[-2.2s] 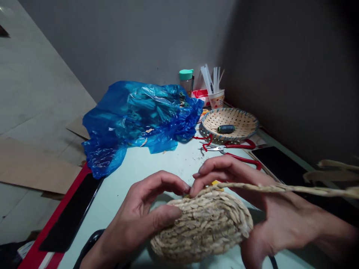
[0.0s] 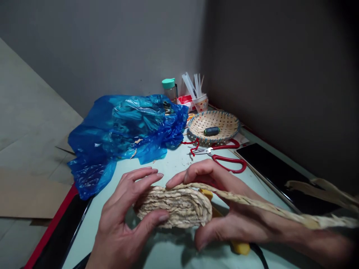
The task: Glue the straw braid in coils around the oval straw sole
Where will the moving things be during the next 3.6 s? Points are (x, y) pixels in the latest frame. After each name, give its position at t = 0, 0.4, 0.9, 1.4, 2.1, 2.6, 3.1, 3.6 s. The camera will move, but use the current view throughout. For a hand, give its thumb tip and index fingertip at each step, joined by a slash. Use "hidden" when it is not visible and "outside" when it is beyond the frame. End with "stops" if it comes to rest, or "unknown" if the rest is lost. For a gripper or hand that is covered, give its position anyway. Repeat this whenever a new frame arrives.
oval straw sole with braid tail: (174, 207) (172, 220) (185, 236) (192, 243) (186, 252) (162, 220) (162, 214) (161, 220)
left hand: (165, 202)/(166, 181) (163, 205)/(165, 198) (170, 222)/(182, 221) (172, 221)/(191, 222) (166, 225)/(187, 231) (154, 201)/(157, 195) (152, 200)/(158, 194) (153, 208)/(158, 201)
right hand: (198, 252)/(179, 183) (201, 265)/(173, 196) (191, 198)/(194, 186) (190, 201)/(195, 193) (177, 215)/(183, 203) (156, 195)/(159, 171) (170, 218)/(164, 194) (177, 227)/(169, 190)

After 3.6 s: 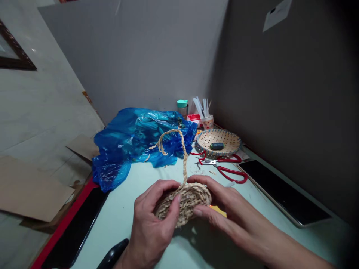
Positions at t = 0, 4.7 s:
oval straw sole with braid tail: (183, 203) (170, 189)
left hand: (176, 194)/(181, 189) (158, 188)/(165, 178)

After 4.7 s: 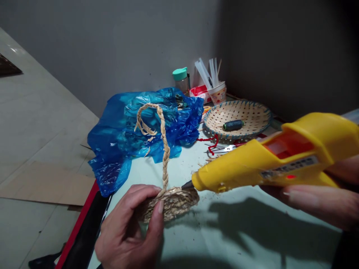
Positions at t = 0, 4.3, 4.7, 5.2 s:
oval straw sole with braid tail: (168, 204) (153, 202) (177, 231) (205, 260)
yellow hot glue gun: hidden hidden (242, 234) (265, 252)
left hand: (153, 201)/(157, 192) (143, 188)/(139, 180) (166, 209)/(171, 203) (187, 222)/(202, 220)

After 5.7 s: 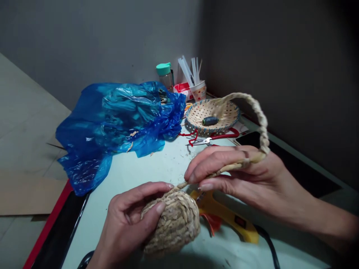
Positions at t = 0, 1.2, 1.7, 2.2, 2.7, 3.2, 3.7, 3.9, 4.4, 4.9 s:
oval straw sole with braid tail: (171, 222) (164, 212) (164, 212) (160, 214) (159, 213) (159, 212) (159, 210) (160, 209) (160, 199) (174, 213)
left hand: (172, 201)/(171, 191) (160, 192)/(161, 181) (161, 189)/(163, 185) (161, 191)/(161, 184) (162, 191)/(162, 183) (160, 191)/(161, 181) (160, 188)/(162, 179) (162, 188)/(162, 179) (153, 177)/(148, 162) (167, 184)/(159, 166)
right hand: (199, 189)/(196, 189) (212, 190)/(196, 193) (217, 204)/(196, 201) (207, 224)/(190, 207) (199, 216)/(186, 208) (206, 215)/(188, 212) (200, 209)/(188, 210) (201, 205)/(189, 204) (187, 183)/(178, 151) (180, 188)/(173, 167)

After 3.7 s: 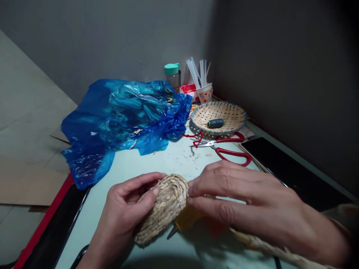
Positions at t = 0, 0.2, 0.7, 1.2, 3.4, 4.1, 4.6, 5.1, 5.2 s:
oval straw sole with braid tail: (163, 208) (163, 207) (163, 198) (178, 213) (191, 239) (169, 232) (170, 234) (171, 231) (171, 230)
left hand: (163, 187)/(165, 178) (165, 187)/(165, 178) (158, 175)/(152, 160) (172, 183)/(164, 165) (143, 176)/(145, 166) (171, 195)/(168, 187) (176, 198)/(174, 191) (181, 199)/(175, 198) (181, 198)/(176, 197)
right hand: (207, 210)/(194, 211) (208, 207)/(194, 205) (194, 184)/(186, 150) (186, 188)/(180, 166) (199, 211)/(190, 177) (198, 201)/(185, 194) (212, 240)/(179, 197) (205, 227)/(186, 227) (210, 235)/(185, 222)

